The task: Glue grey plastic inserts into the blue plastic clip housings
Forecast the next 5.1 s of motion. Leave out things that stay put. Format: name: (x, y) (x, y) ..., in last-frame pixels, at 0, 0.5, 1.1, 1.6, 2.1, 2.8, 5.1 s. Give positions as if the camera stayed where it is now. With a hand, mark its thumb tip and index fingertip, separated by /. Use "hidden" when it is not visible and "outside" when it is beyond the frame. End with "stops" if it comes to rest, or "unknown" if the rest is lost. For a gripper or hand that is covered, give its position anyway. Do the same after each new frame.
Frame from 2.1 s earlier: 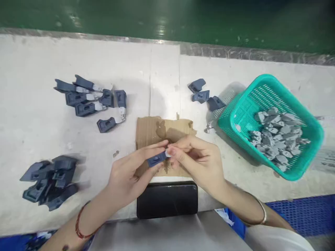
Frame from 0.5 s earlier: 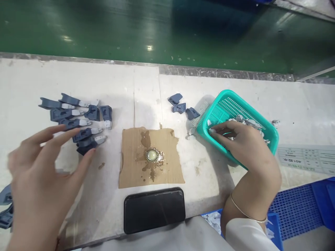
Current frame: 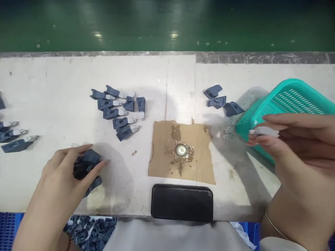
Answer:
blue clip housing: (90, 158) (114, 158) (160, 156) (167, 166) (169, 168) (167, 165) (119, 132)
grey plastic insert: (263, 132) (193, 151) (185, 154) (191, 159) (179, 166) (181, 163) (133, 128)
left hand: (102, 159)/(92, 148) (111, 162)/(118, 150) (161, 157)/(172, 157) (168, 163)/(174, 174) (171, 164)/(174, 177) (173, 171)/(174, 165) unknown
right hand: (239, 138)/(253, 125) (193, 155)/(188, 154) (185, 159)/(177, 156) (190, 162)/(187, 158) (182, 168)/(179, 165) (181, 169)/(180, 163) (205, 141)/(202, 140)

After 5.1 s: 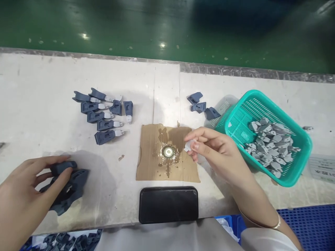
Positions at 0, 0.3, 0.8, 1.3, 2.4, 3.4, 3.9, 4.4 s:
blue clip housing: hidden hidden (135, 161) (146, 158) (159, 166) (159, 169) (158, 170) (156, 170)
grey plastic insert: (189, 146) (187, 148) (171, 150) hidden (181, 161) (167, 166) (167, 159) hidden
right hand: (188, 143)/(186, 141) (185, 142)/(190, 149) (170, 148)/(182, 160) (166, 152)/(177, 166) (175, 143)/(191, 159) (165, 155)/(181, 172) (168, 158)/(179, 174) (165, 171)/(167, 172)

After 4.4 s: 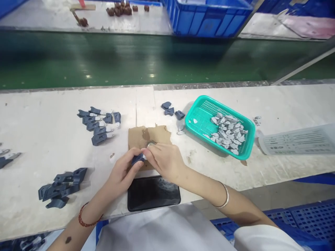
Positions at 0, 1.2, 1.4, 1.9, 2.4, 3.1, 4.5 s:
blue clip housing: (138, 158) (57, 153) stops
blue clip housing: hidden (62, 181) (58, 178) (114, 158) (129, 144) (130, 143) (136, 146)
grey plastic insert: hidden (215, 129) (193, 134) (167, 139) (156, 155) (161, 155) (159, 164)
left hand: (141, 160)/(146, 157) (68, 186)/(73, 173) (67, 179)/(71, 175) (109, 155)/(111, 152) (134, 146)/(134, 142) (138, 149)/(137, 138) (137, 147)/(141, 147)
right hand: (140, 151)/(148, 160) (210, 132)/(209, 127) (196, 150)/(192, 139) (159, 136)/(159, 137) (150, 146)/(150, 150) (153, 146)/(150, 148) (147, 138)/(148, 140)

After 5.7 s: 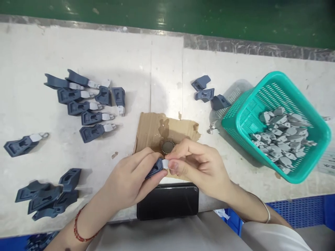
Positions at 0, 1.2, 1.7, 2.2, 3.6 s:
blue clip housing: (155, 167) outside stops
grey plastic insert: (166, 165) hidden outside stops
blue clip housing: hidden hidden (35, 192) (76, 173) (152, 161)
grey plastic insert: hidden hidden (200, 136) (182, 144) (175, 154)
left hand: (164, 168)/(164, 164) (40, 144)/(26, 135) (59, 178)/(53, 166) (78, 181)/(68, 179) (151, 165)/(155, 152)

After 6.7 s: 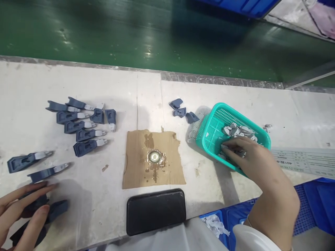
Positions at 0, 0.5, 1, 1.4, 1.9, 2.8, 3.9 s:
blue clip housing: hidden hidden (108, 190) (133, 175) (132, 169) (131, 165) (142, 170)
grey plastic insert: hidden (221, 143) (174, 152) (163, 161) (167, 154) (157, 160) (156, 165)
right hand: (224, 148)/(222, 149) (227, 138)/(220, 136) (177, 147)/(170, 148) (163, 165)/(156, 158) (166, 158)/(164, 154) (161, 164)/(151, 161) (157, 167)/(153, 164)

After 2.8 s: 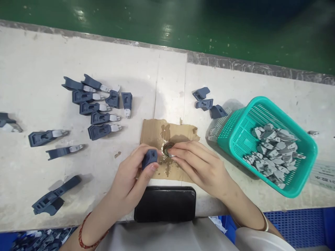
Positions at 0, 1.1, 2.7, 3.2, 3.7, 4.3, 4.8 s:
blue clip housing: (150, 158) (160, 166) hidden hidden hidden hidden outside
grey plastic insert: (172, 155) (173, 161) hidden (20, 166) stops
blue clip housing: (70, 184) (70, 184) (70, 184) (85, 177) (100, 171) (109, 173) (145, 177)
grey plastic insert: hidden hidden hidden hidden hidden (269, 150) (221, 164)
left hand: (154, 161)/(160, 158) (163, 168)/(167, 163) unknown
right hand: (177, 159)/(166, 155) (174, 163)/(170, 159) (257, 139)/(250, 134) (254, 155)/(249, 150) (257, 155)/(249, 154) (267, 152)/(265, 147) (214, 167)/(217, 157)

